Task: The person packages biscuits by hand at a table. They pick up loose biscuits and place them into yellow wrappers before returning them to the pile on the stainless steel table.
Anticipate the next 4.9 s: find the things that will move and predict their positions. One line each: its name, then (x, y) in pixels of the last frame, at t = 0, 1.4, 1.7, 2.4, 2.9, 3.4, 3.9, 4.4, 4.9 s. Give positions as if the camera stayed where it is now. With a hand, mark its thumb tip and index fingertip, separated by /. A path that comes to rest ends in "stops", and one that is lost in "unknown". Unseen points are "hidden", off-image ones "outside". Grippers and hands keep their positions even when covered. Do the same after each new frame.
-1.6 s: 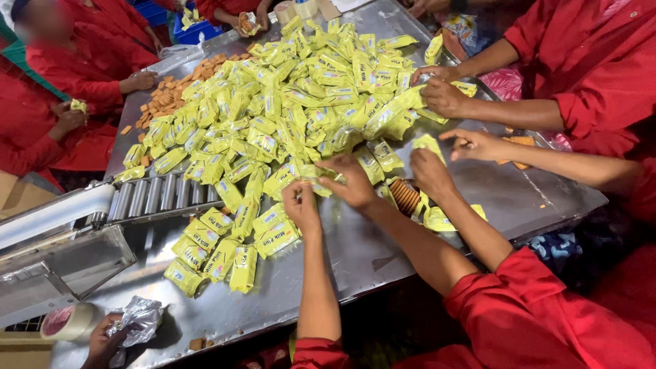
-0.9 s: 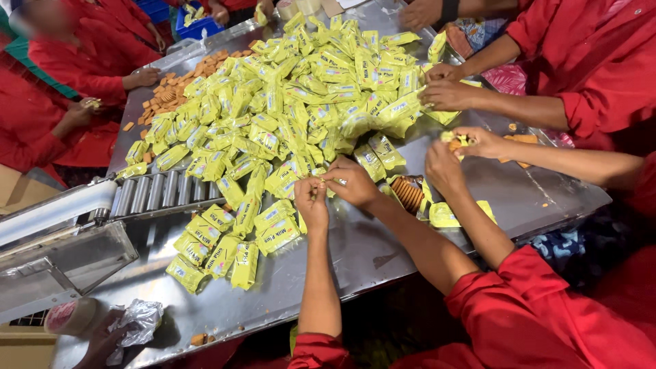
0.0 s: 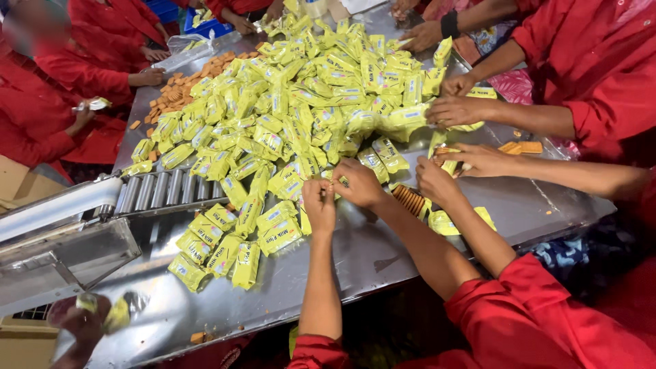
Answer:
yellow biscuit packet: (329, 184) (329, 180) (336, 184) (337, 181) (343, 193) (344, 194) (341, 196) (343, 192) (345, 190)
right hand: (335, 184)/(338, 179) (334, 187)/(335, 180) (337, 180)/(334, 162) (333, 200)/(326, 167) (338, 184)/(335, 180) (342, 184)/(338, 182) (338, 186)/(338, 181) (338, 181)/(340, 178) (343, 178)/(343, 177)

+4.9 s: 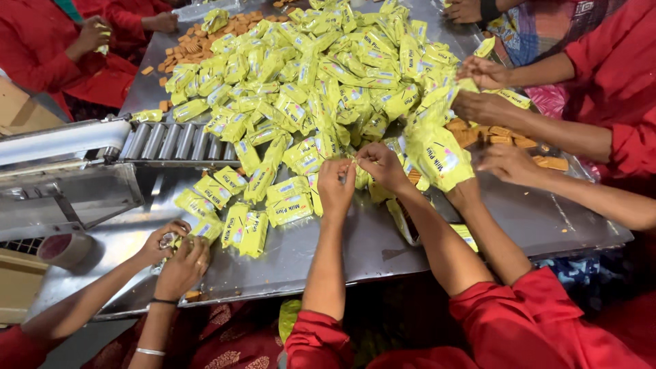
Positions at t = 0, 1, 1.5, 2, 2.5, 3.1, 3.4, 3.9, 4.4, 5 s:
left hand: (353, 165)/(349, 163) (356, 169)/(353, 167) (354, 167)/(352, 164) (359, 171)/(355, 159) (364, 174)/(359, 169) (349, 163)/(348, 164) stops

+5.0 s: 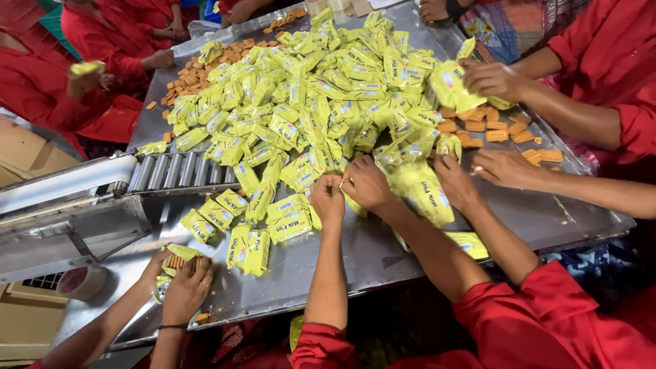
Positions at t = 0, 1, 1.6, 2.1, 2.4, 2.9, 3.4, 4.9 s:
yellow biscuit packet: (353, 198) (340, 179) (346, 172) (331, 163) (343, 159) (355, 162) (354, 164) (351, 173)
left hand: (339, 181)/(338, 181) (323, 177)/(324, 178) (350, 180)/(346, 178) (345, 179)/(341, 180) (353, 182)/(350, 183) (342, 181)/(341, 180) (338, 180)/(338, 184) (336, 177)/(336, 177)
right hand: (345, 182)/(350, 178) (344, 168)/(346, 158) (354, 168)/(350, 157) (348, 178)/(341, 159) (351, 167)/(353, 143) (352, 172)/(358, 144) (350, 174)/(355, 146) (346, 174)/(343, 158)

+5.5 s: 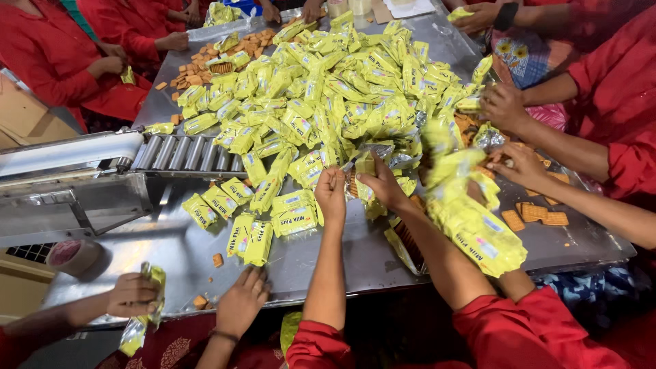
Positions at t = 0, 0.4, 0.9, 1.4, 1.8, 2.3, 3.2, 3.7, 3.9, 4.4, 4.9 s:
yellow biscuit packet: (364, 171) (357, 182) (355, 183) (351, 183) (353, 178) (367, 172) (375, 170) (367, 172) (367, 174) (362, 175) (362, 178)
stack of brown biscuits: (352, 186) (349, 185) (347, 185) (343, 184) (346, 180) (362, 169) (371, 190) (365, 188) (365, 192) hidden hidden
left hand: (341, 171)/(342, 173) (344, 170)/(344, 171) (338, 170)/(340, 172) (320, 169)/(324, 171) (329, 169)/(323, 165) (348, 173)/(346, 160) (380, 202)/(368, 160) (374, 198)/(355, 162) (373, 198)/(355, 162) (368, 185)/(346, 161) (365, 184)/(351, 161)
right hand: (361, 176)/(369, 152) (350, 180)/(350, 164) (351, 177)/(351, 165) (346, 180)/(351, 160) (350, 187)/(352, 160) (367, 169)/(372, 145) (367, 180)/(373, 150) (368, 181)/(372, 152) (362, 188)/(366, 152) (361, 188)/(360, 158) (362, 181)/(360, 161)

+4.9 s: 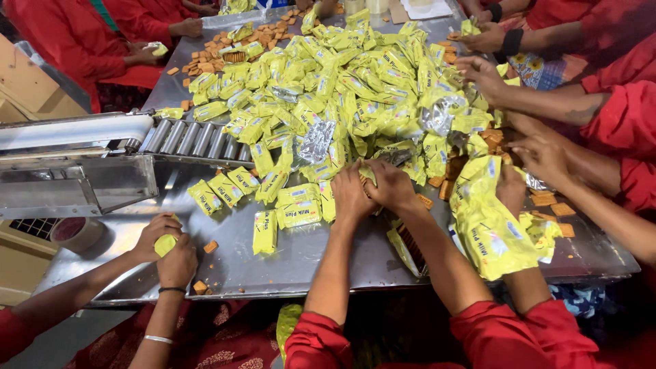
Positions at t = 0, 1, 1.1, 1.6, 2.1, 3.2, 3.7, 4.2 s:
yellow biscuit packet: (367, 176) (375, 185) (378, 188) (372, 195) (370, 200) hidden hidden hidden
stack of brown biscuits: hidden (365, 180) (366, 184) (354, 178) (340, 175) outside outside hidden
left hand: (370, 183)/(357, 159) (377, 193)/(359, 161) (379, 194)/(360, 165) (370, 186)/(343, 162) (359, 180)/(321, 164) outside outside outside
right hand: (367, 180)/(366, 159) (379, 164)/(380, 156) (385, 165)/(385, 158) (386, 166)/(381, 164) (365, 185)/(363, 181) unknown

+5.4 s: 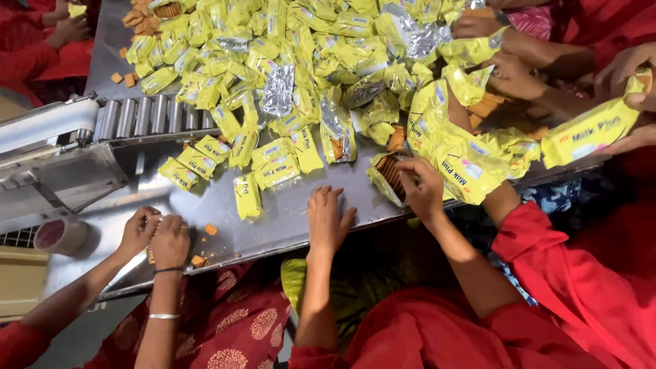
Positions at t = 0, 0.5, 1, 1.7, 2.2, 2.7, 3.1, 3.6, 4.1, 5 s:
yellow biscuit packet: (306, 150) (306, 150) (309, 163) (320, 189) (331, 189) (341, 182) (347, 181) (354, 182) (341, 180) (343, 185)
left hand: (352, 210)/(339, 189) (353, 195)/(328, 163) (338, 177)/(320, 167) (321, 179)/(318, 168) (328, 186)/(321, 170) (342, 191)/(323, 167) (331, 183)/(330, 167) (328, 187)/(331, 183) (323, 187)/(324, 184) (334, 191)/(332, 189)
right hand: (402, 171)/(400, 166) (398, 176)/(396, 170) (402, 180)/(400, 174) (389, 180)/(390, 170) (349, 199)/(347, 173) (347, 206)/(347, 164) (350, 204)/(348, 164) (352, 200)/(348, 164) (338, 195)/(335, 176) (339, 191)/(341, 183)

